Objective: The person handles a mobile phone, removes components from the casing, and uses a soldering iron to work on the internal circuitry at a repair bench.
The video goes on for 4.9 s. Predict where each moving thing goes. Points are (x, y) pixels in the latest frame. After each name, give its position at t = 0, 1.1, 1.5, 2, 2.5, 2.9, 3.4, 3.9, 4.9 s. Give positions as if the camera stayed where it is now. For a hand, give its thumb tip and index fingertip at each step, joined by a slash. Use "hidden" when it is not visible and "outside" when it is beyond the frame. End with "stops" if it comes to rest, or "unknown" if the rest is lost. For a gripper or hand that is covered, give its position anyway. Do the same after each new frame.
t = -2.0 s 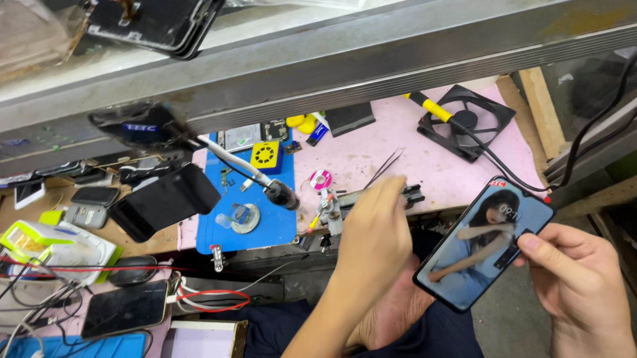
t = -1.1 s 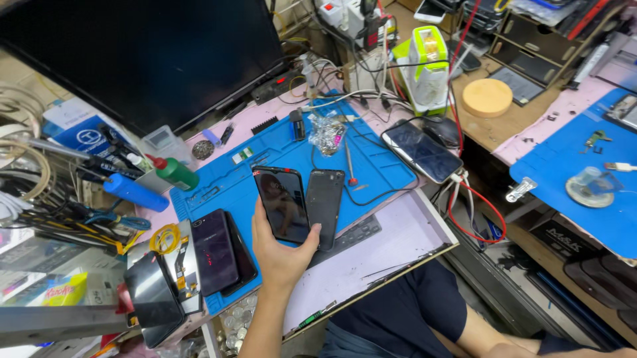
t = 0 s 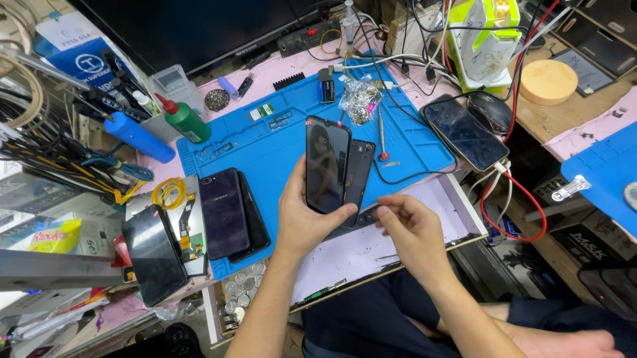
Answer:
smartphone with exposed battery: (326, 166) (408, 189) (409, 192) (386, 165) (370, 164) (368, 182) (364, 182) (359, 180) (352, 177)
dark blue phone back cover: (358, 179) (358, 179) (347, 193) (348, 195) (356, 203) (356, 213) (346, 223) (346, 216) (346, 212)
left hand: (355, 207)/(309, 150) (334, 186)/(324, 162) (329, 196)/(323, 174) (327, 214)/(335, 188) (339, 220)/(337, 194) (316, 222)/(327, 216) (308, 228)/(323, 205) (306, 223)/(314, 206) (306, 218)/(316, 203)
right hand: (383, 210)/(378, 202) (401, 206)/(389, 186) (401, 210)/(390, 193) (392, 189)/(389, 187) (375, 183)/(377, 183) (373, 190)/(366, 168) (376, 193)/(369, 167) (364, 201)/(359, 185) (424, 173)/(421, 160)

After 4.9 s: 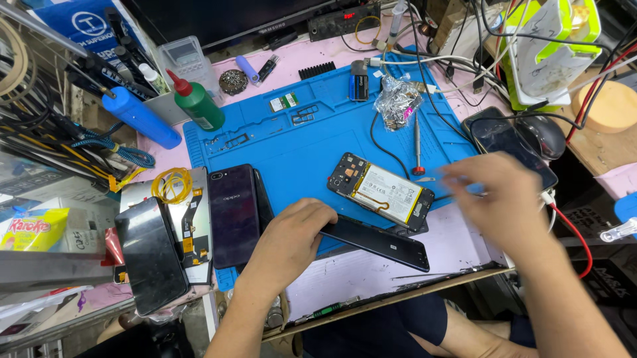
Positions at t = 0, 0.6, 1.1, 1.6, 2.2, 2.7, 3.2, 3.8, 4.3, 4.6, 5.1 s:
dark blue phone back cover: (374, 242) (373, 241) (370, 239) (366, 230) (367, 228) (373, 229) (371, 227) (370, 230) (369, 228) (369, 231) (367, 234)
left hand: (320, 234)/(331, 219) (319, 231)/(332, 218) (314, 228)/(326, 213) (326, 224)/(327, 213) (324, 222)/(326, 209) (323, 223)/(326, 208) (322, 220)/(324, 208) (321, 219)/(325, 208) (318, 217)/(321, 210) (320, 219)/(323, 210) (324, 222)/(327, 213)
right hand: (450, 185)/(447, 171) (379, 220)/(380, 213) (376, 221)/(365, 203) (375, 219)/(373, 211) (372, 211)/(370, 203) (366, 211)/(365, 207) (375, 206)/(365, 199) (363, 211)/(359, 205) (367, 214)/(364, 206) (371, 219)/(368, 211) (373, 221)/(373, 215)

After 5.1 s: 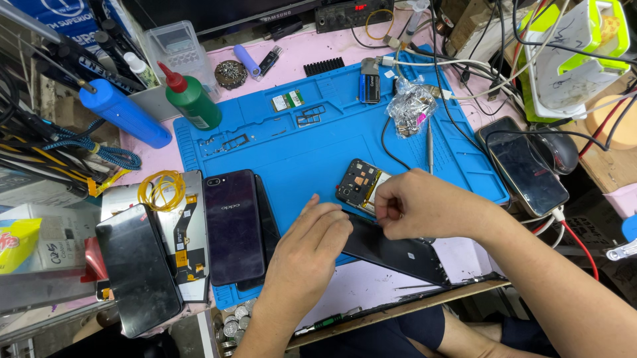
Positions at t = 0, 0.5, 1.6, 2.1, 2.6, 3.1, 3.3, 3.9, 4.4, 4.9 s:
smartphone with exposed battery: (370, 189) (370, 189) (370, 189) (370, 189) (370, 189) (370, 189) (370, 189) (370, 189) (405, 200) (402, 208)
dark blue phone back cover: (388, 250) (389, 247) (387, 252) (386, 254) (384, 252) (390, 249) (393, 250) (406, 217) (414, 203) (410, 220)
left hand: (342, 236)/(347, 227) (345, 242)/(345, 229) (348, 243)/(347, 234) (347, 241)/(346, 232) (345, 241)/(347, 229) (337, 239)/(343, 230) (335, 240)/(344, 229) (354, 208)/(361, 170) (368, 194)/(366, 157) (370, 227)/(363, 182)
right hand: (390, 233)/(390, 226) (386, 230)/(386, 222) (382, 229)/(369, 221) (381, 229)/(378, 223) (379, 227)/(369, 216) (417, 222)/(407, 207) (450, 310)/(438, 259) (455, 241)/(454, 211) (435, 247)/(468, 192) (432, 254)/(460, 205)

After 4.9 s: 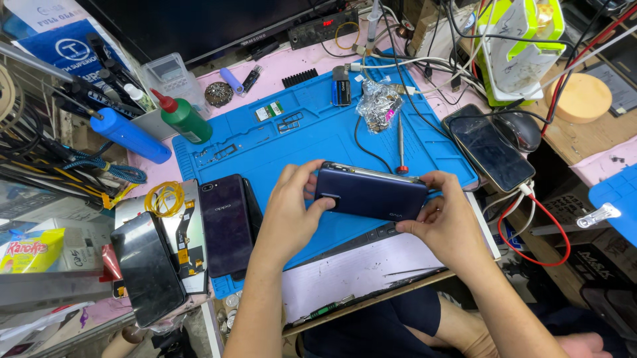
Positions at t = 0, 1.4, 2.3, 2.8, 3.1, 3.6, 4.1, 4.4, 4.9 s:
smartphone with exposed battery: (372, 189) (378, 196) (385, 186) (386, 192) (376, 182) (391, 208) (394, 218) (397, 222) (393, 224)
dark blue phone back cover: (371, 195) (379, 195) (386, 185) (387, 190) (376, 181) (391, 207) (394, 217) (396, 221) (392, 222)
left hand: (333, 202)/(324, 162) (348, 233)/(328, 142) (382, 208)/(341, 123) (390, 216)/(359, 130) (387, 193)/(345, 133) (388, 217)/(388, 175) (367, 221)/(390, 215) (361, 225)/(391, 220) (362, 223)/(364, 194)
right hand: (397, 227)/(420, 180) (434, 201)/(417, 200) (426, 237)/(413, 204) (408, 253)/(395, 197) (410, 234)/(407, 192) (417, 225)/(414, 200) (409, 237)/(407, 211) (410, 239)/(409, 215) (418, 241)/(417, 213)

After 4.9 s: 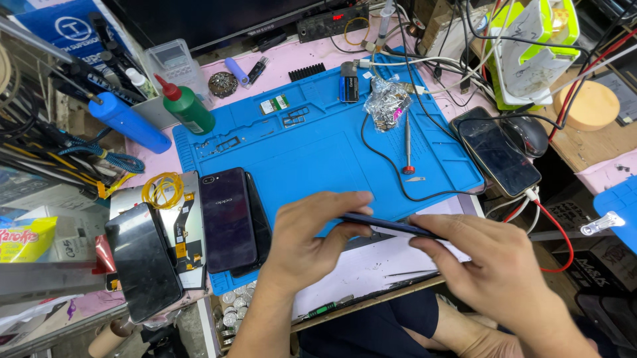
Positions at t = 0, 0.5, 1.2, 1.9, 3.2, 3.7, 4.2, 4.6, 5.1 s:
smartphone with exposed battery: (394, 227) (402, 235) (398, 242) (399, 252) (410, 249) (401, 253) (409, 256) stops
dark blue phone back cover: (394, 225) (402, 233) (398, 239) (399, 250) (410, 247) (401, 250) (409, 253) stops
left hand: (363, 225)/(367, 196) (359, 228)/(355, 219) (373, 245)/(363, 237) (410, 280)/(414, 263) (373, 246)/(380, 241) (385, 267)/(367, 228) (406, 274)/(397, 255) (411, 275)/(403, 258) (397, 270)/(397, 258)
right hand: (418, 244)/(418, 216) (443, 252)/(433, 222) (427, 259)/(425, 233) (424, 266)/(425, 244) (443, 265)/(437, 241) (451, 270)/(440, 242) (434, 288)/(429, 260) (440, 289)/(435, 263) (444, 271)/(446, 252)

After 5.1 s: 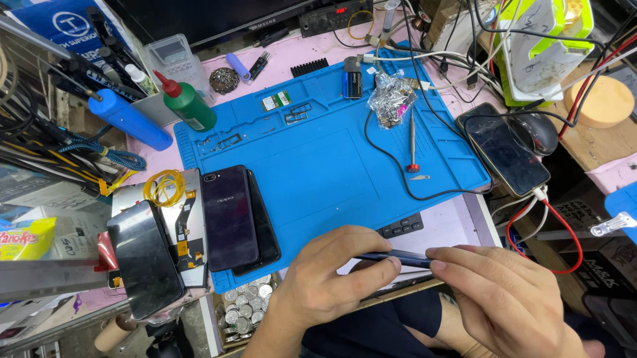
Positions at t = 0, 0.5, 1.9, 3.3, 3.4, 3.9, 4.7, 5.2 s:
smartphone with exposed battery: (406, 260) (403, 257) (402, 254) (421, 234) (428, 232) (451, 212) (346, 147) (327, 150)
dark blue phone back cover: (406, 257) (403, 255) (402, 252) (432, 214) (440, 209) (451, 203) (352, 146) (329, 148)
left hand: (395, 274)/(395, 263) (391, 271)/(390, 260) (390, 263)/(386, 243) (395, 243)/(400, 215) (399, 242)/(401, 215) (383, 251)/(386, 238) (291, 109)/(316, 104) (273, 113)/(312, 127)
right hand: (443, 275)/(445, 256) (435, 292)/(428, 259) (458, 274)/(431, 254) (444, 229)/(448, 205) (460, 226)/(464, 202) (516, 190)/(512, 174) (369, 206)/(372, 164) (345, 176)/(348, 157)

